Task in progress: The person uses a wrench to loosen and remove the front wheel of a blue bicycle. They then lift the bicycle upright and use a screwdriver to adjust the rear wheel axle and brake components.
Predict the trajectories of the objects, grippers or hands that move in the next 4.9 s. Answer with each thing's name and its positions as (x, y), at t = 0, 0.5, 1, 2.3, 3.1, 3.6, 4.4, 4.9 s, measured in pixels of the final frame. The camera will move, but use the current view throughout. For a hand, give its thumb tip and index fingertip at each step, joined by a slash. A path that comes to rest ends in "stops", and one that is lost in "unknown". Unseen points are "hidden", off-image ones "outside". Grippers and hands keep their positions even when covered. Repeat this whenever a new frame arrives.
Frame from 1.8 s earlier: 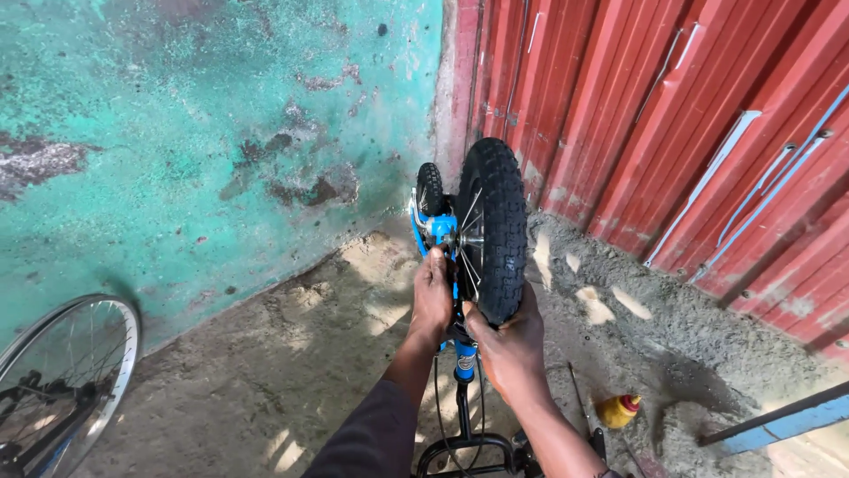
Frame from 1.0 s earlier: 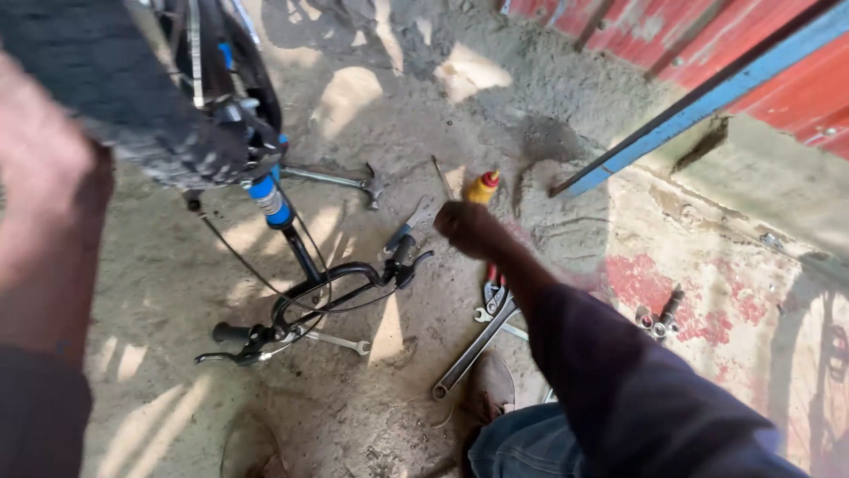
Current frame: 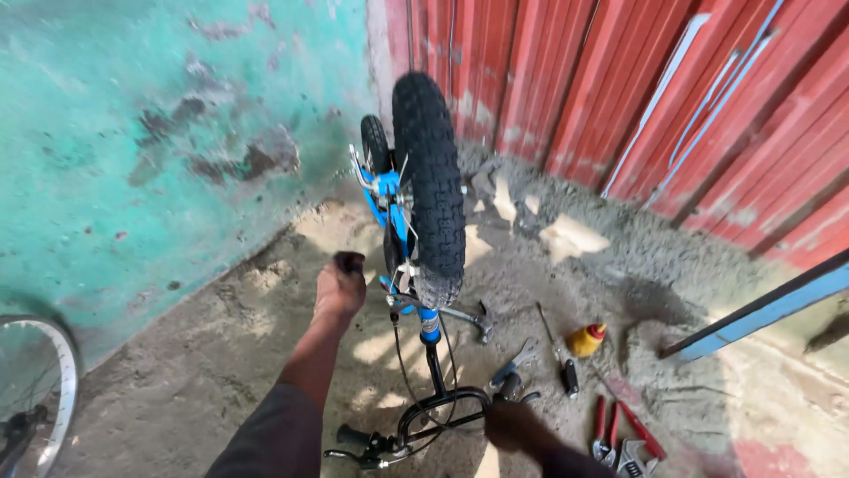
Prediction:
silver combination wrench: (469, 386) (519, 239) (492, 229) (476, 247) (469, 190) (463, 138) (478, 261) (465, 250)
left hand: (357, 261)/(363, 262) (379, 238)/(363, 225) (393, 234)/(378, 216) (392, 239)/(383, 216) (366, 216)/(381, 221) (380, 227)/(393, 222) (376, 230)/(383, 240) (376, 225)/(382, 252)
right hand: (499, 435)/(498, 431) (530, 263)/(518, 256) (502, 257)/(490, 243) (494, 262)/(470, 279) (482, 123)/(472, 133) (544, 77)/(467, 74) (475, 312)/(492, 303) (469, 303)/(464, 298)

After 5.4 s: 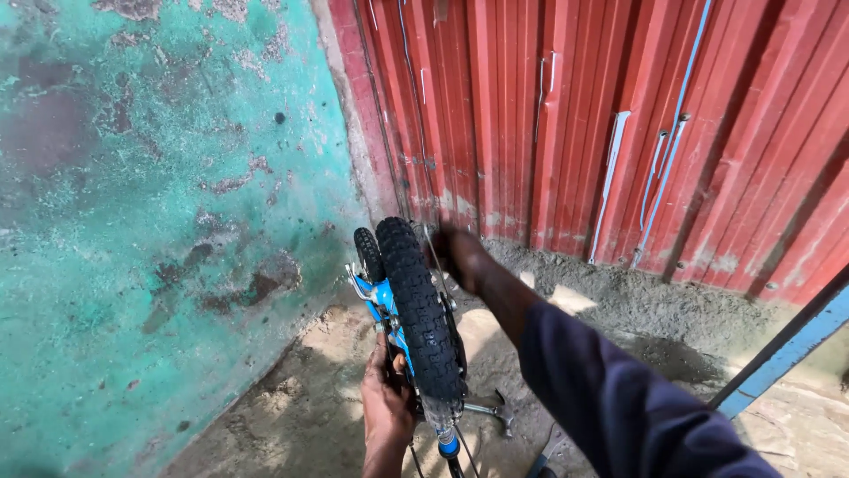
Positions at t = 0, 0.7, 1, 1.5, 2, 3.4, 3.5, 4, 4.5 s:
silver combination wrench: (434, 255) (466, 345) (467, 346) (455, 305) (484, 369) (478, 358) (480, 352) (471, 343) (459, 304)
left hand: (394, 352)/(391, 342) (383, 337)/(389, 368) (382, 337)/(392, 369) (383, 339)/(392, 372) (390, 339)/(397, 333) (379, 376)/(387, 335) (386, 376)/(388, 332) (404, 367)/(414, 357) (440, 359)/(439, 343)
right hand: (446, 221)/(431, 242) (499, 355)/(472, 404) (496, 357)/(481, 399) (466, 261)/(439, 302) (525, 293)/(464, 358) (494, 400)/(473, 391) (493, 389)/(478, 387) (485, 376)/(475, 357) (459, 323)/(446, 311)

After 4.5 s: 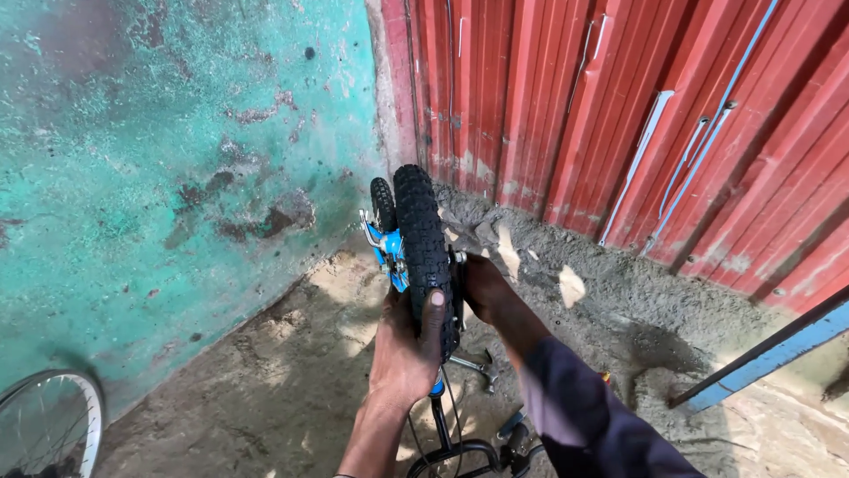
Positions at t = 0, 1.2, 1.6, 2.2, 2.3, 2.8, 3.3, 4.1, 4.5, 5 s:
silver combination wrench: (460, 258) (477, 236) (488, 293) (495, 203) (483, 241) (479, 255) (494, 297) (482, 301) (470, 291) (460, 193)
left hand: (433, 294)/(435, 284) (433, 285)/(424, 290) (432, 287)/(415, 294) (432, 288)/(418, 296) (433, 287)/(417, 295) (439, 293)/(431, 298) stops
right hand: (457, 275)/(447, 263) (536, 188)/(485, 229) (528, 297)/(509, 318) (475, 197)/(470, 214) (462, 225)/(464, 250) (465, 244)/(458, 265) (493, 282)/(479, 277) (465, 282)/(463, 273) (470, 292)/(464, 287) (457, 191)/(456, 190)

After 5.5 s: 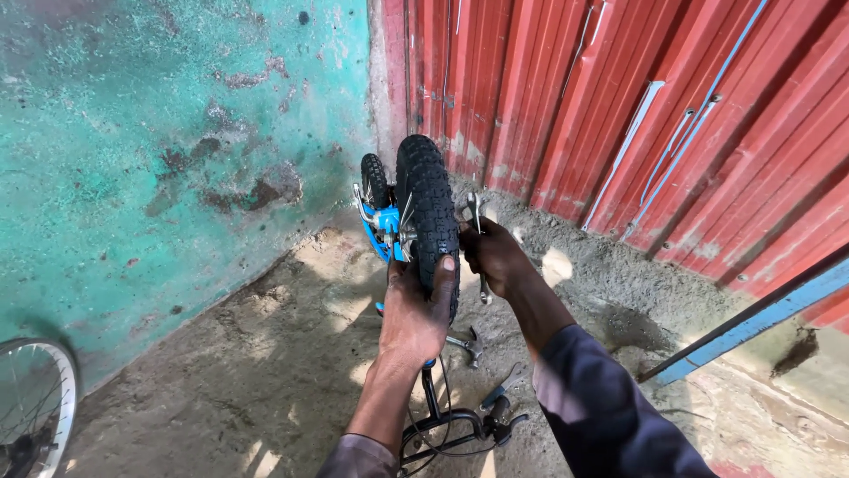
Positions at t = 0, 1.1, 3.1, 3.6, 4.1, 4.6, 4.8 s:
silver combination wrench: (479, 246) (404, 315) (388, 271) (388, 222) (375, 156) (379, 211) (380, 226)
bicycle front wheel with black knobby tire: (426, 230) (421, 221) (428, 236) (432, 228) (436, 243) (432, 243) (429, 237)
left hand: (448, 258)/(438, 264) (377, 250)/(400, 262) (391, 335)/(383, 292) (400, 186)/(403, 195) (382, 152)/(397, 172) (375, 237)/(380, 258) (391, 254)/(384, 268)
right hand: (461, 225)/(459, 230) (423, 303)/(408, 309) (441, 241)/(433, 251) (441, 241)/(433, 256) (454, 260)/(448, 275) (448, 255)/(442, 274) (449, 251)/(443, 272)

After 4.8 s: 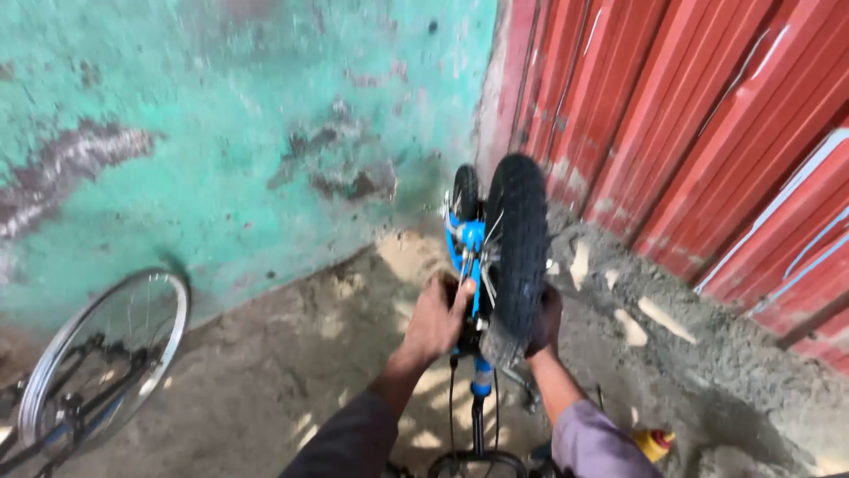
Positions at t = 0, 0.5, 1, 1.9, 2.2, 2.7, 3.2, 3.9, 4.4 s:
silver combination wrench: (464, 237) (458, 276) (423, 252) (460, 235) (453, 243) (453, 245) (443, 243) (459, 238) (458, 234)
bicycle front wheel with black knobby tire: (512, 259) (515, 250) (515, 250) (519, 252) (517, 254) (522, 251) (518, 252) (521, 249) (527, 247)
left hand: (469, 268)/(459, 280) (452, 293)/(459, 280) (445, 259)/(453, 249) (467, 227)/(470, 241) (467, 233)/(468, 257) (470, 235)/(469, 259) (454, 237)/(461, 250) (468, 254)/(472, 242) (467, 253)/(471, 241)
right hand: (530, 278)/(519, 299) (568, 313)/(552, 333) (590, 310)/(572, 307) (551, 270)/(552, 247) (551, 272)/(551, 245) (553, 279)/(555, 245) (551, 286)/(557, 246) (555, 282)/(557, 246) (557, 278)/(551, 251)

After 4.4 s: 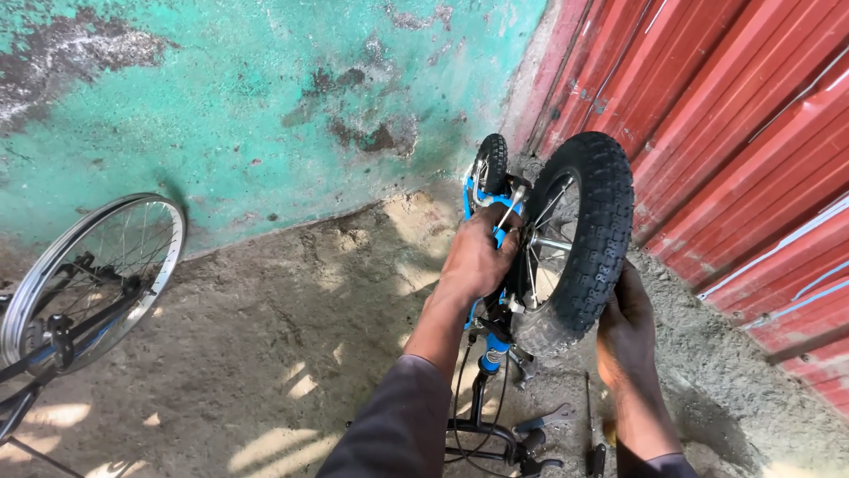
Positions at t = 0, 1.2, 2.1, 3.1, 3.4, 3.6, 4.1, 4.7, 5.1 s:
silver combination wrench: (505, 218) (490, 233) (493, 234) (491, 229) (495, 226) stops
bicycle front wheel with black knobby tire: (574, 243) (562, 250) (553, 245) (564, 245) stops
left hand: (512, 240)/(517, 227) (511, 236)/(511, 232) (509, 239)/(498, 227) (510, 234)/(510, 217) (509, 237)/(512, 219) (506, 239)/(513, 220) (514, 236)/(517, 222) (512, 232)/(513, 231) (516, 228)/(516, 224)
right hand: (603, 280)/(601, 251) (638, 257)/(617, 249) (562, 347)/(572, 346) (601, 328)/(547, 329) (600, 325)/(545, 333) (595, 328)/(572, 333) (603, 294)/(582, 310) (621, 272)/(608, 267) (609, 273)/(609, 245)

